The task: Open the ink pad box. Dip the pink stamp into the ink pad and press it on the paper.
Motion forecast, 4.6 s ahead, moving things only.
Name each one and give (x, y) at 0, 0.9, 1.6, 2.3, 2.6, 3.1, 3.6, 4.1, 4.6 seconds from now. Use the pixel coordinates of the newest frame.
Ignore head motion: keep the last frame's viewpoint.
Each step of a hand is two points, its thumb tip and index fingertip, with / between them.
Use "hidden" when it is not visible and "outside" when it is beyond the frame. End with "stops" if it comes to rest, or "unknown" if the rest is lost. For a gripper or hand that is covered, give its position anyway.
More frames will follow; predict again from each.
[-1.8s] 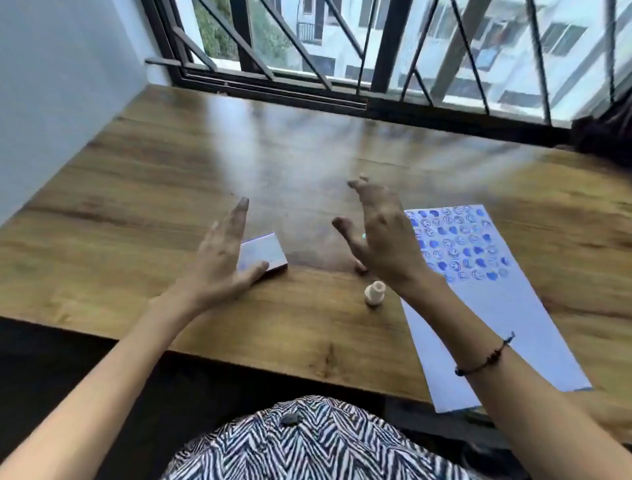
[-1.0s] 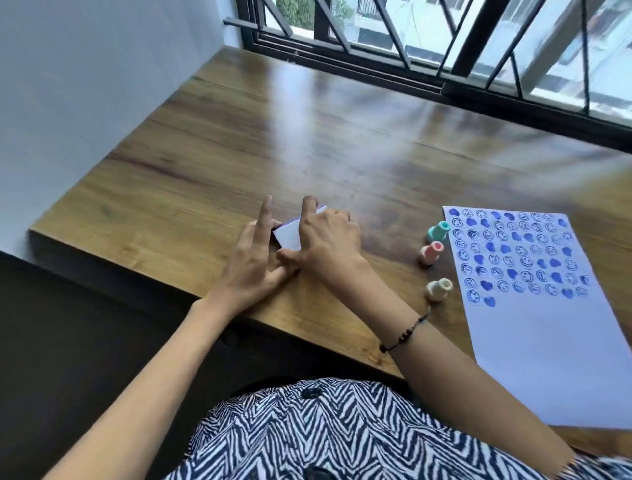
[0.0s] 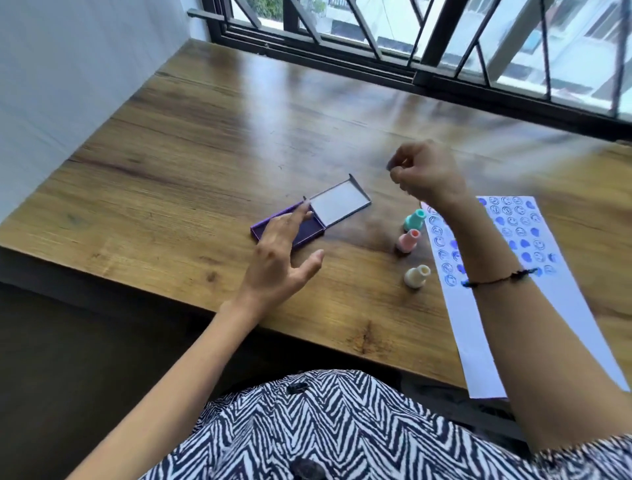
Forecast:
pink stamp: (409, 240) (344, 224) hidden hidden hidden hidden hidden (534, 256) (527, 260)
pink stamp cap: hidden (331, 226) (251, 231) (257, 233) (291, 211) (293, 210) (347, 195) (533, 298) (525, 300)
left hand: (321, 249)/(303, 199) (332, 232)/(336, 222) (256, 235)/(257, 226) (261, 238)/(261, 227) (293, 216)/(293, 203) (297, 216)/(294, 202) (351, 201)/(351, 192) (537, 301)/(529, 291) (538, 298)/(518, 284)
right hand: (401, 169)/(389, 166) (335, 223)/(336, 225) (279, 220)/(283, 219) (276, 229)/(280, 227) (308, 199)/(307, 195) (312, 204)/(306, 201) (370, 178)/(373, 177) (530, 255)/(531, 254) (530, 257)/(526, 256)

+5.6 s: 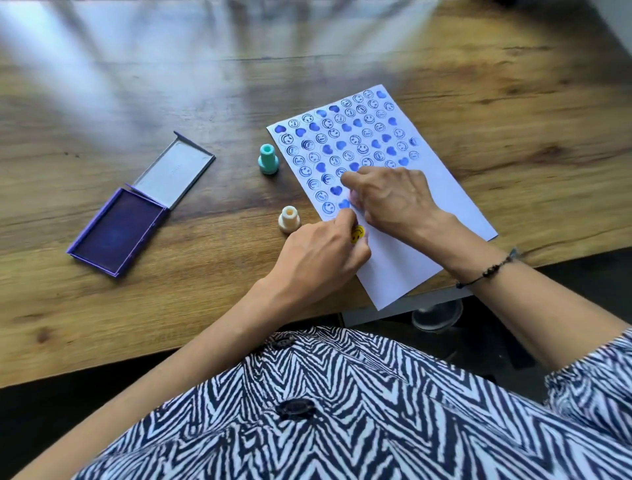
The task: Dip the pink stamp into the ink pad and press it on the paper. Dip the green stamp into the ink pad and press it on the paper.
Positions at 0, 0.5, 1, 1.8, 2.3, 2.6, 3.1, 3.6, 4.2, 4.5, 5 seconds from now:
pink stamp: (355, 197) (394, 171) (370, 198) (246, 184) (242, 193) stops
green stamp: (268, 158) (268, 158) (268, 158) (268, 158) (268, 158) (264, 156) (166, 175) (127, 217) (131, 233) (130, 234) (127, 222)
pink stamp cap: (358, 232) (356, 226) (349, 201) hidden hidden hidden hidden hidden hidden hidden hidden
green stamp cap: hidden hidden hidden hidden hidden hidden (138, 186) (39, 256) (62, 248) (71, 245) (68, 250)
left hand: (368, 227)/(352, 223) (363, 229)/(359, 219) (354, 206)/(357, 199) (208, 188)/(213, 175) (209, 186)/(218, 171) (210, 175)/(217, 160) (141, 187)/(137, 179) (38, 252)/(44, 249) (62, 250)/(62, 246) (69, 249)/(66, 245) (66, 254)/(61, 248)
right hand: (358, 184)/(355, 189) (383, 174)/(386, 171) (353, 199)/(361, 200) (240, 182)/(243, 177) (243, 147)/(252, 141) (248, 152)/(253, 143) (152, 167)/(154, 175) (115, 213)/(99, 212) (109, 246)/(100, 225) (109, 251)/(103, 231) (106, 211)/(102, 209)

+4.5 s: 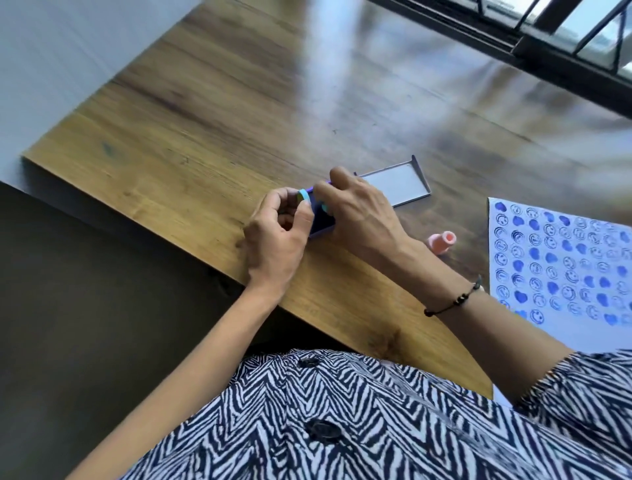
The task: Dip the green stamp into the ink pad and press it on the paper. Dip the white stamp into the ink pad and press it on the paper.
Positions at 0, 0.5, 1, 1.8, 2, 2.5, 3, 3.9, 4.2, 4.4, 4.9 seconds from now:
green stamp: (326, 207) (330, 198) (332, 197) (585, 326) (572, 323) (558, 317) (558, 317) (607, 349) (584, 318) (525, 259) (469, 240)
green stamp cap: (304, 196) (302, 198) (305, 196) (555, 371) (553, 369) (550, 369) (552, 369) (579, 333) (562, 307) hidden hidden
left hand: (302, 198)/(301, 193) (300, 201)/(297, 193) (304, 198)/(301, 191) (560, 373)/(553, 351) (562, 368)/(549, 347) (566, 370)/(551, 342) (569, 374)/(548, 344) (574, 336)/(586, 333) (564, 311)/(568, 306) (506, 269)/(512, 261) (453, 262)/(470, 261)
right hand: (317, 215)/(322, 197) (337, 185)/(333, 182) (338, 187)/(336, 183) (581, 328)/(584, 317) (572, 323)/(577, 312) (568, 316)/(577, 314) (577, 319)/(571, 309) (594, 343)/(606, 340) (570, 313)/(576, 311) (518, 257)/(524, 255) (473, 239)/(499, 231)

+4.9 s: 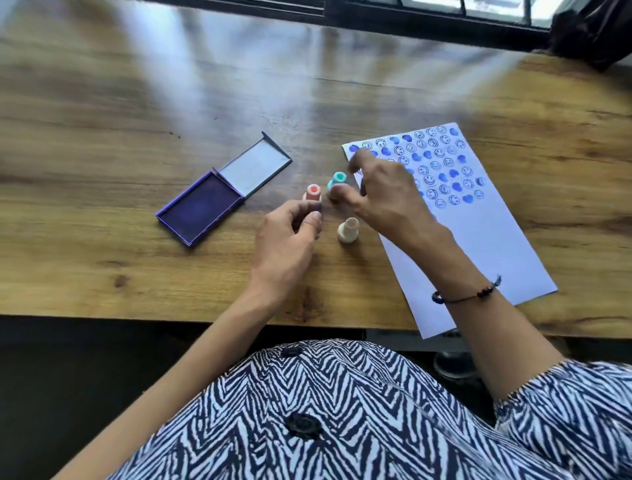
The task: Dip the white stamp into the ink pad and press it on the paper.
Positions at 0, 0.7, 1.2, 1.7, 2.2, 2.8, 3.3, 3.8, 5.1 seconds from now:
white stamp: (349, 230) (275, 217) (183, 204) (256, 189) (339, 172) (451, 209) (470, 209) (493, 208) (351, 204)
white stamp cap: hidden (260, 221) (146, 239) (154, 221) (287, 198) (438, 247) (439, 245) (433, 224) hidden
left hand: (319, 210)/(329, 202) (264, 222)/(267, 215) (148, 235)/(158, 235) (159, 218)/(165, 212) (290, 197)/(294, 190) (437, 247)/(439, 236) (438, 246)/(442, 233) (434, 228)/(444, 221) (329, 211)/(324, 194)
right hand: (330, 183)/(350, 168) (273, 214)/(269, 219) (184, 190)/(183, 191) (177, 210)/(176, 201) (334, 175)/(331, 165) (453, 207)/(447, 202) (453, 204)/(447, 199) (477, 208)/(489, 203) (349, 201)/(354, 190)

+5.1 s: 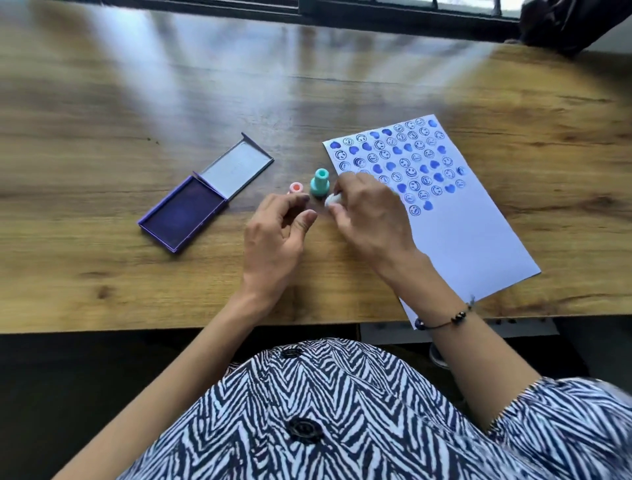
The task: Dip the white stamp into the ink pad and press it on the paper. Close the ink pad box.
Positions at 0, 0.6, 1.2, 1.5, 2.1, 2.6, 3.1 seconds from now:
white ink pad lid: (236, 168) (247, 158) (202, 127) (176, 164) (194, 232) (197, 222) (186, 222)
white stamp: (334, 200) (321, 218) stops
left hand: (312, 209)/(307, 192) (249, 169)/(230, 139) (224, 150)/(182, 124) (196, 185)/(139, 165) (120, 189)/(121, 165) (127, 181)/(125, 161) (127, 182)/(126, 164)
right hand: (332, 197)/(337, 187) (288, 158)/(302, 153) (220, 101)/(222, 143) (179, 123)/(154, 164) (183, 261)/(208, 219) (182, 252)/(212, 214) (170, 255)/(201, 214)

